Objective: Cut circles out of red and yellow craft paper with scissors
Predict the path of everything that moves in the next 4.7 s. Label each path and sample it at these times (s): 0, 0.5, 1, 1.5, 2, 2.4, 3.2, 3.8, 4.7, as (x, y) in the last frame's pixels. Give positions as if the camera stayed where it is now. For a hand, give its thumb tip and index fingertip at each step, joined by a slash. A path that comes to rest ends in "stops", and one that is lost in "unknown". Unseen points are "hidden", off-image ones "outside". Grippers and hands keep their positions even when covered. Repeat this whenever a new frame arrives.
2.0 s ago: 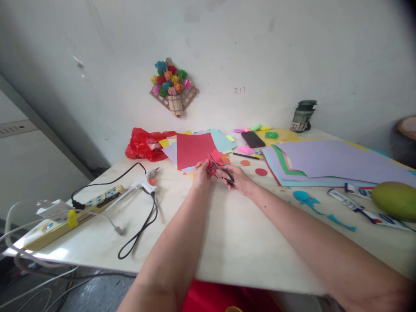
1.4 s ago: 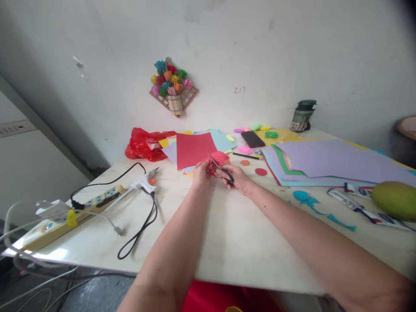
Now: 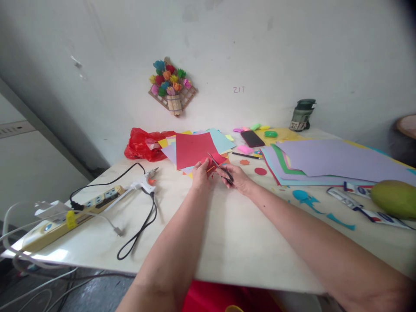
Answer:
right hand: (215, 169)/(218, 171) (215, 170)/(217, 171) (215, 169)/(220, 175) (215, 169)/(220, 175) (215, 171)/(218, 175) (215, 171)/(218, 176) (218, 169)/(222, 175) (225, 170)/(232, 176) (224, 172)/(228, 171)

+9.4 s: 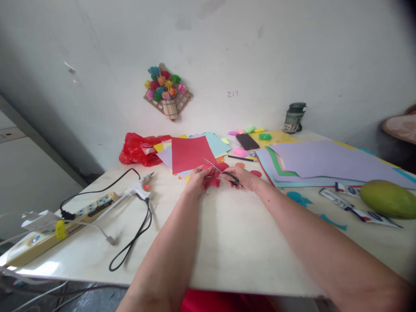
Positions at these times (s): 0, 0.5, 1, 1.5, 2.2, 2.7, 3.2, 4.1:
black-handled scissors: (222, 172) (222, 173) (222, 172) (223, 173) (230, 172) (222, 167) (215, 163) (222, 163)
small red paper piece: (213, 176) (213, 176) (213, 176) (212, 177) (207, 175) (213, 168) (218, 162) (224, 155)
left hand: (214, 168)/(211, 170) (214, 168)/(211, 169) (212, 167)/(209, 168) (212, 167)/(209, 168) (203, 162)/(201, 164) unknown
right hand: (219, 174)/(226, 180) (219, 176)/(227, 180) (220, 176)/(222, 180) (220, 176)/(222, 180) (229, 172)/(226, 179) (217, 175)/(221, 170) (224, 162)/(223, 165) (240, 146)/(253, 138)

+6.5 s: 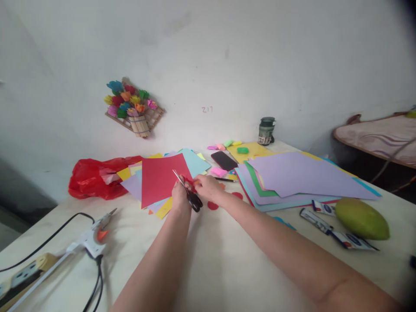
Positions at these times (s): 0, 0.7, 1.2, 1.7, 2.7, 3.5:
black-handled scissors: (188, 192) (179, 206) (186, 205) (202, 209) (208, 213) (203, 212)
small red paper piece: (190, 186) (183, 206) (184, 216) (180, 218) (181, 216) (189, 215)
left hand: (182, 172)/(183, 180) (169, 185)/(170, 190) (171, 192)/(171, 197) (174, 196)/(173, 200) (178, 199)/(176, 203) (185, 202)/(185, 205)
right hand: (197, 185)/(193, 182) (188, 219)/(178, 204) (187, 219)/(182, 204) (198, 215)/(201, 217) (205, 215)/(204, 222) (198, 217)/(206, 223)

